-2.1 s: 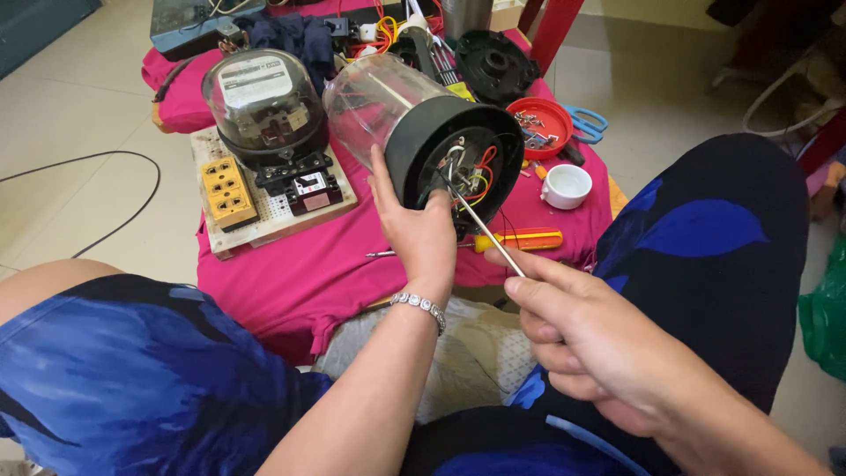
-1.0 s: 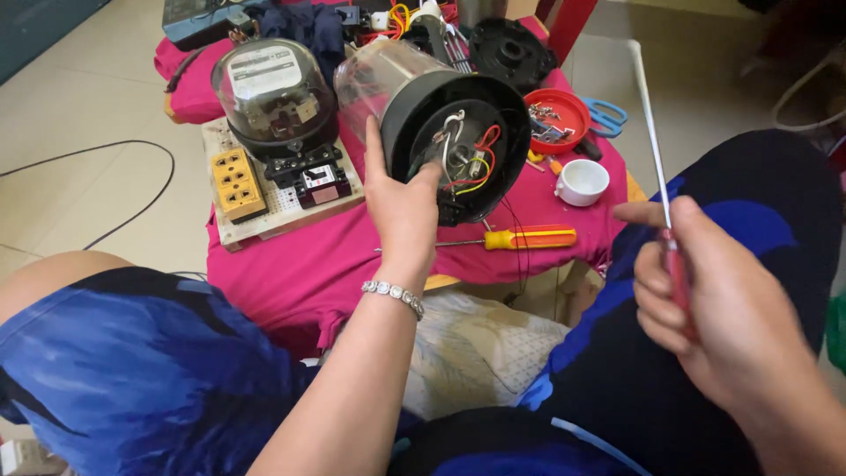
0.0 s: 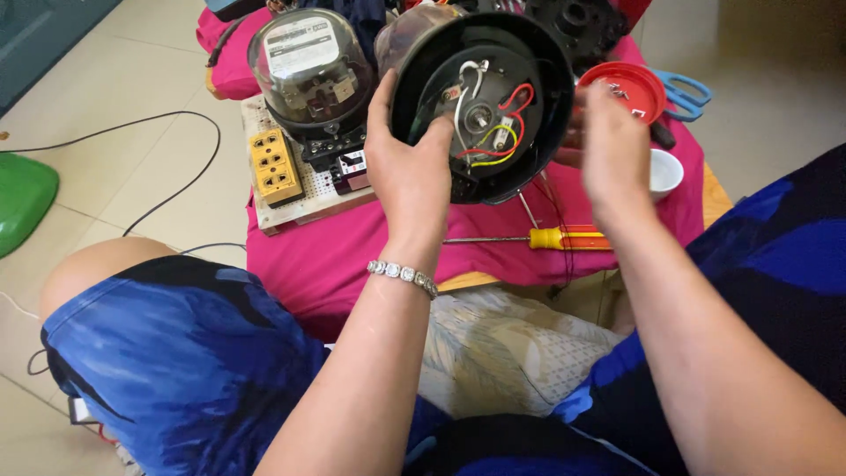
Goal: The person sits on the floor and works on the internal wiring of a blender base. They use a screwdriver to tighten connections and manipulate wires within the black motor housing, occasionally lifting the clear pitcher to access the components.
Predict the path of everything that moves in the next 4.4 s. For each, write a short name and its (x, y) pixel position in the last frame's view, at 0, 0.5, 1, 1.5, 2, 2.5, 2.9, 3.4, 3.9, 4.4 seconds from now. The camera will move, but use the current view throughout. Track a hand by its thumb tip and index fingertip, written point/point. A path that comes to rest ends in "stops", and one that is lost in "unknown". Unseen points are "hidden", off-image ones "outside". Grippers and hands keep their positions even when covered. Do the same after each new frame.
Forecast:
blender with black base and clear pitcher: (476, 103) (470, 88) (452, 88) (451, 92) (459, 89) (468, 92) (469, 93) (477, 94) (471, 100) (455, 102)
left hand: (443, 119)/(395, 71) (385, 109)/(370, 75) (365, 104)/(353, 71) (419, 147)/(360, 130) (479, 177)/(438, 132) (549, 231)/(474, 132) (535, 227)/(504, 133) (398, 153)/(367, 136) (470, 116)/(446, 104) (458, 110)/(437, 124)
right hand: (598, 87)/(562, 96) (546, 86)/(538, 113) (530, 87)/(515, 70) (530, 83)/(519, 110) (540, 83)/(518, 94) (549, 85)/(555, 127) (551, 86)/(555, 126) (557, 86)/(563, 131) (546, 92)/(553, 140) (533, 97)/(542, 142)

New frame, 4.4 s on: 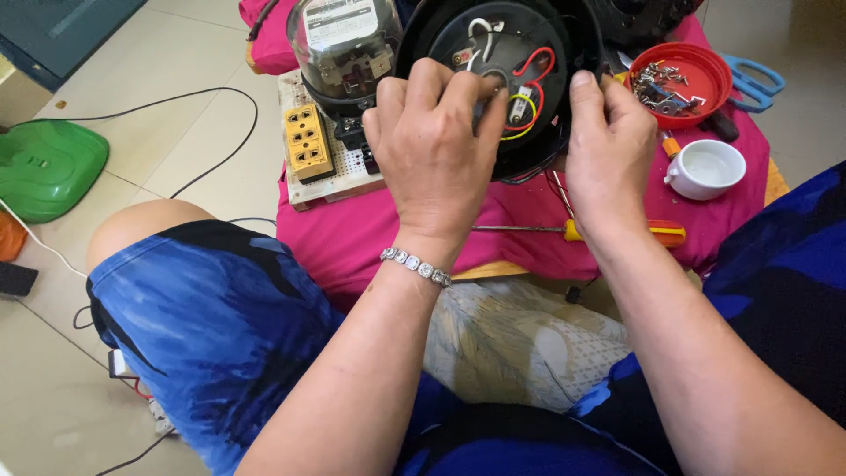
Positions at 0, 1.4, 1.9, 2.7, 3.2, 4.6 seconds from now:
blender with black base and clear pitcher: (500, 79) (502, 78) (518, 43) (499, 3) outside (484, 14)
left hand: (503, 87)/(480, 101) (502, 96)/(473, 89) (475, 93)/(380, 50) (412, 41)/(404, 21) (409, 44)/(406, 23) (421, 81)/(422, 27)
right hand: (584, 77)/(590, 127) (584, 75)/(563, 95) (603, 29)/(574, 53) outside/(564, 4) outside/(563, 6) outside

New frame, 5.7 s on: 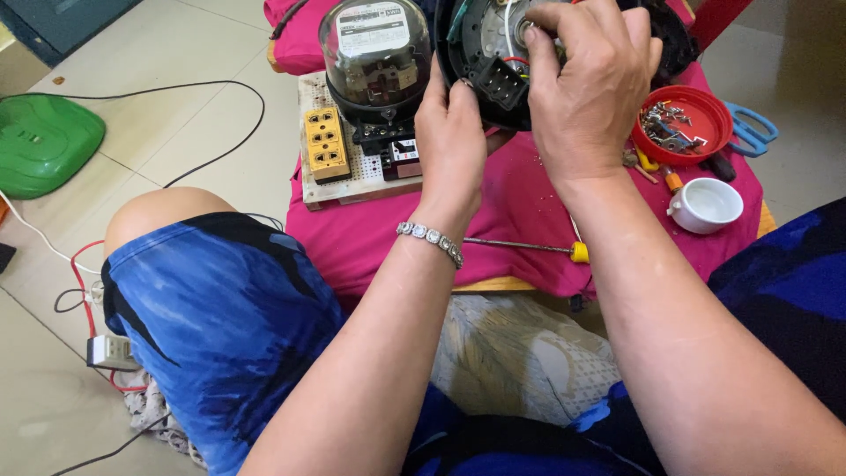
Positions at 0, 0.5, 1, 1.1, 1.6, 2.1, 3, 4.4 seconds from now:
blender with black base and clear pitcher: (518, 42) (531, 22) (514, 20) (513, 20) (512, 22) (515, 19) (518, 23) outside
left hand: (462, 92)/(454, 38) (471, 57)/(447, 23) (463, 24)/(442, 17) (462, 26)/(438, 18) (461, 25)/(434, 22) (463, 27)/(441, 16) (465, 29)/(439, 25) (474, 41)/(468, 18)
right hand: (531, 31)/(527, 24) (593, 36)/outside (602, 11)/outside (601, 10)/outside (594, 10)/outside (595, 10)/outside (598, 15)/outside (601, 32)/outside

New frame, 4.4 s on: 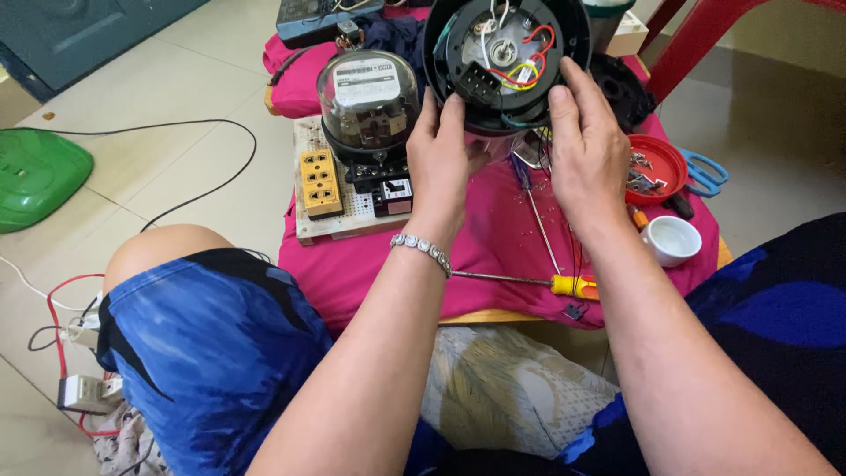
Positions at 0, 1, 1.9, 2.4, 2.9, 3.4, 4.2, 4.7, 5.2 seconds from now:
blender with black base and clear pitcher: (506, 58) (501, 57) (516, 66) (513, 68) (513, 68) (511, 78) (507, 96) (490, 99) (498, 95)
left hand: (455, 98)/(450, 77) (450, 112)/(447, 85) (462, 110)/(456, 83) (461, 109)/(438, 91) (459, 111)/(437, 93) (459, 128)/(455, 95) (469, 122)/(421, 104) (451, 124)/(403, 93) (473, 117)/(406, 85)
right hand: (562, 94)/(565, 62) (547, 110)/(559, 66) (493, 124)/(511, 81) (578, 56)/(581, 106) (577, 60)/(575, 106) (579, 72)/(571, 117) (571, 89)/(562, 136) (552, 92)/(547, 132) (569, 82)/(549, 108)

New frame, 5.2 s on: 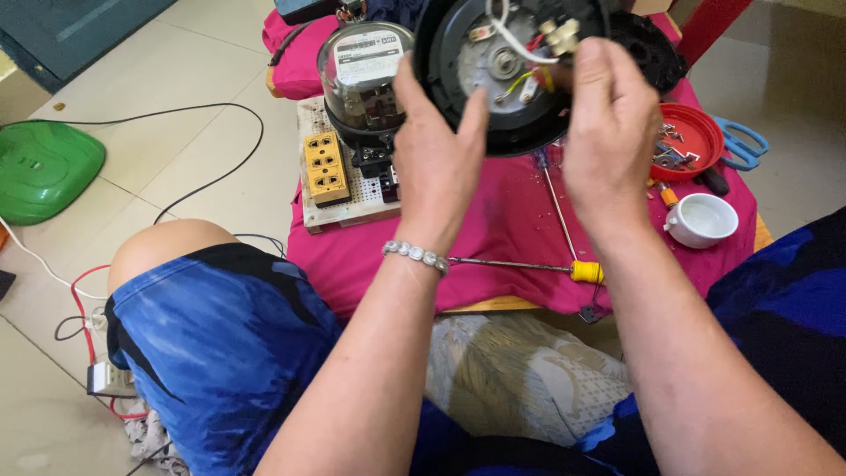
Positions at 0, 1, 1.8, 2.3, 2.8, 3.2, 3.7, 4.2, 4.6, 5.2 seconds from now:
blender with black base and clear pitcher: (509, 63) (538, 55) (538, 58) (542, 82) (544, 94) (537, 97) (518, 79) (525, 78) (505, 72) (507, 76)
left hand: (480, 90)/(405, 57) (470, 115)/(446, 55) (473, 112)/(488, 92) (474, 131)/(487, 93) (477, 155)/(479, 107) (471, 160)/(470, 106) (459, 144)/(467, 101) (464, 140)/(471, 99) (448, 135)/(460, 105) (449, 136)/(461, 105)
right hand: (592, 44)/(568, 77) (639, 33)/(627, 92) (536, 119)/(545, 86) (633, 67)/(619, 51) (599, 75)/(603, 50) (597, 73)/(600, 53) (604, 80)/(597, 44) (596, 104)/(592, 68) (596, 110)/(570, 73) (565, 112)/(568, 62)

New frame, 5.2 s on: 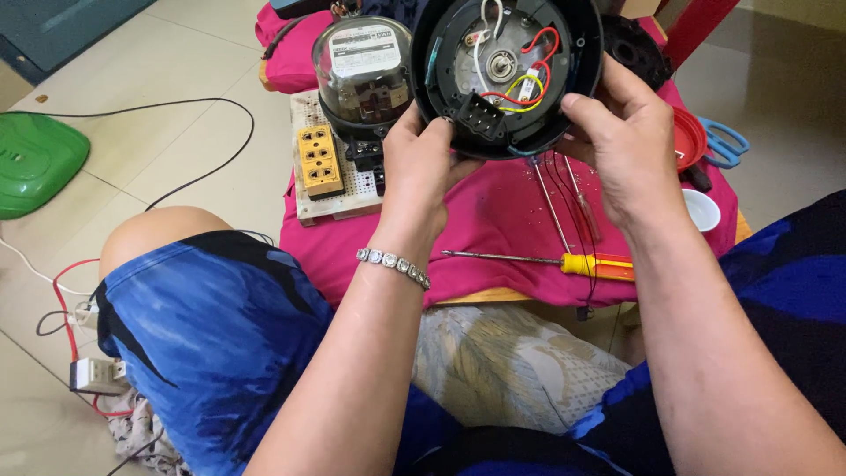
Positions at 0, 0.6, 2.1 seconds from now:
blender with black base and clear pitcher: (506, 69) (523, 65) (515, 69)
left hand: (449, 128)/(461, 97) (487, 91)/(464, 70) (504, 94)/(459, 64)

